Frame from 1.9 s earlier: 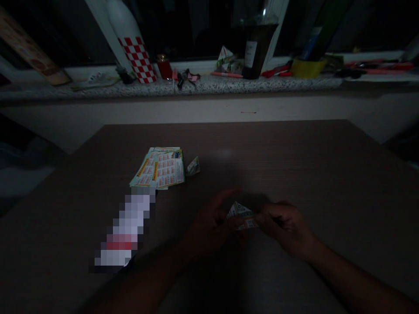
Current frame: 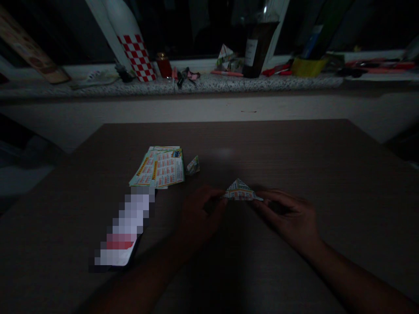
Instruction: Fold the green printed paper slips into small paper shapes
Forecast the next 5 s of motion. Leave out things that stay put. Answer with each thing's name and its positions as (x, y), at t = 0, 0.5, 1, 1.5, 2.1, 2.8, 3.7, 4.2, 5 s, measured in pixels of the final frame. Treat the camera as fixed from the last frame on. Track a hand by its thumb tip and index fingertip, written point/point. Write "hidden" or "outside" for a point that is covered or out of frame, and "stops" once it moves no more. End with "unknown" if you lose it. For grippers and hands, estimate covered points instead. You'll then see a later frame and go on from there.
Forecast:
green printed paper slip: (240, 191) (241, 203) (238, 203) (242, 208) (248, 215) (250, 217) (253, 219) (252, 218) (245, 223)
left hand: (225, 199)/(225, 195) (233, 209)/(233, 205) (244, 224)/(244, 219) (240, 224)/(248, 220) (240, 214)/(239, 213) (245, 226)/(247, 215) (246, 222)/(244, 224) (244, 220)/(243, 228) (245, 218)/(244, 222)
right hand: (257, 202)/(254, 196) (254, 209)/(247, 201) (250, 223)/(239, 203) (251, 228)/(242, 201) (260, 214)/(259, 199) (259, 214)/(258, 211) (259, 211)/(258, 193) (257, 210)/(261, 200) (252, 218)/(258, 208)

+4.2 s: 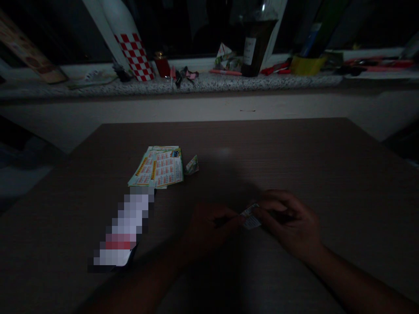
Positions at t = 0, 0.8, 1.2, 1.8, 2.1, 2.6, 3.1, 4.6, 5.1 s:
green printed paper slip: (251, 217) (244, 223) (246, 219) (244, 226) (241, 218) (243, 216) hidden (254, 227) (253, 229)
left hand: (243, 219)/(242, 228) (244, 217)/(243, 221) (237, 217)/(234, 217) (240, 218)/(241, 223) (234, 209)/(234, 213) (235, 211)/(234, 212) (244, 229)/(245, 231) (246, 230)/(243, 229) (247, 230)/(245, 235)
right hand: (257, 210)/(260, 199) (251, 217)/(257, 207) (255, 213)/(262, 201) (247, 218)/(254, 216) (249, 214)/(248, 206) (252, 212)/(251, 217) (251, 227)/(252, 227) (260, 218)/(262, 222) (260, 219)/(262, 223)

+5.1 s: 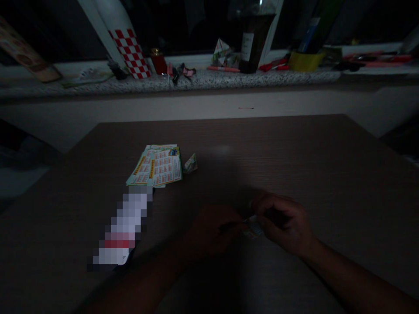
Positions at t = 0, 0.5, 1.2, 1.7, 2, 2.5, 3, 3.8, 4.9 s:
green printed paper slip: (251, 226) (254, 227) (243, 209) (246, 210) (247, 213) (245, 216) (244, 215) (241, 212) (245, 218)
left hand: (245, 227)/(244, 232) (249, 229)/(245, 234) (232, 210)/(232, 215) (234, 211)/(232, 201) (237, 223)/(241, 212) (241, 222)/(244, 220) (242, 228)/(238, 236) (234, 220)/(237, 221) (241, 223)/(240, 222)
right hand: (258, 217)/(260, 220) (258, 215)/(261, 220) (255, 209)/(256, 213) (256, 202)/(256, 211) (252, 204)/(256, 214) (254, 223)/(251, 220) (250, 230)/(251, 234) (267, 207)/(268, 211) (252, 216)/(250, 217)

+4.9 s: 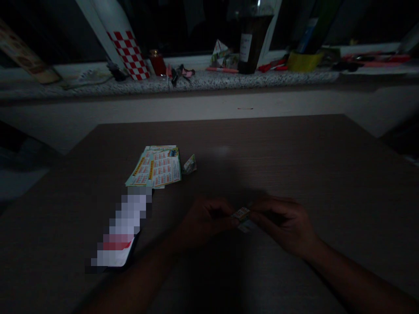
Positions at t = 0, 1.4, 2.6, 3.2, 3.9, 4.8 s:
green printed paper slip: (244, 219) (252, 228) (241, 208) (239, 198) (243, 207) (244, 211)
left hand: (240, 224)/(239, 223) (250, 228)/(245, 232) (241, 215)/(235, 212) (231, 207)/(231, 198) (233, 217)/(237, 204) (236, 220)/(247, 216)
right hand: (251, 216)/(249, 218) (251, 214)/(254, 220) (249, 201)/(254, 201) (254, 210)/(249, 203) (252, 219)/(249, 205) (253, 221)/(249, 211)

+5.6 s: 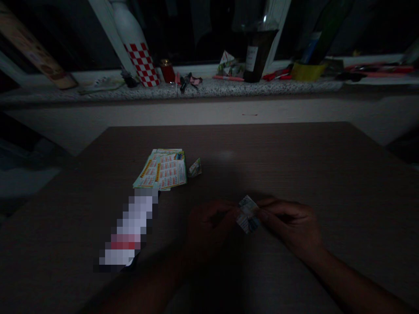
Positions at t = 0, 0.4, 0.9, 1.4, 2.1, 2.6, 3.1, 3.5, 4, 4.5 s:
green printed paper slip: (248, 215) (248, 214) (248, 215) (245, 220) (244, 218) (243, 218) (253, 217) (254, 214) (255, 210) (248, 199)
left hand: (237, 211)/(241, 211) (241, 212)/(241, 214) (239, 210)/(233, 211) (242, 208)/(245, 216) (239, 206)/(242, 213) (238, 205)/(240, 212) (240, 211)/(240, 221) (239, 207)/(238, 221) (238, 206)/(237, 220) (241, 212)/(240, 224)
right hand: (259, 215)/(257, 218) (255, 212)/(257, 217) (254, 211)/(259, 218) (248, 218)/(252, 215) (245, 220)/(247, 226) (251, 214)/(249, 222) (250, 221)/(247, 231) (247, 223)/(258, 244) (247, 224)/(255, 237) (260, 209)/(259, 217)

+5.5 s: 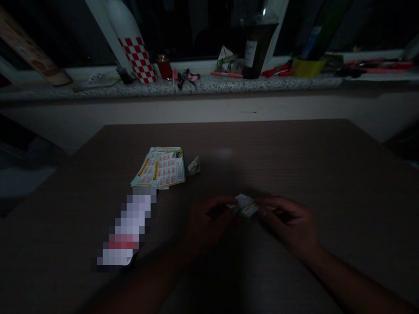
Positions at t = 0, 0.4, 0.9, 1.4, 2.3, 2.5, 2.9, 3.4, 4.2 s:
green printed paper slip: (245, 206) (250, 211) (248, 207) (248, 207) (242, 222) (246, 221) (250, 220) stops
left hand: (235, 210)/(238, 203) (238, 221)/(246, 214) (239, 220)/(244, 219) (239, 214)/(237, 219) (242, 213)/(243, 214) (242, 212)/(243, 213) (242, 212)/(244, 213) (245, 213)/(246, 216) (246, 215)/(244, 221)
right hand: (257, 210)/(254, 205) (260, 216)/(258, 210) (259, 219)/(258, 217) (257, 215)/(260, 221) (251, 220)/(257, 224) (255, 212)/(258, 207) (248, 223)/(256, 243) (255, 215)/(266, 240) (256, 223)/(264, 243)

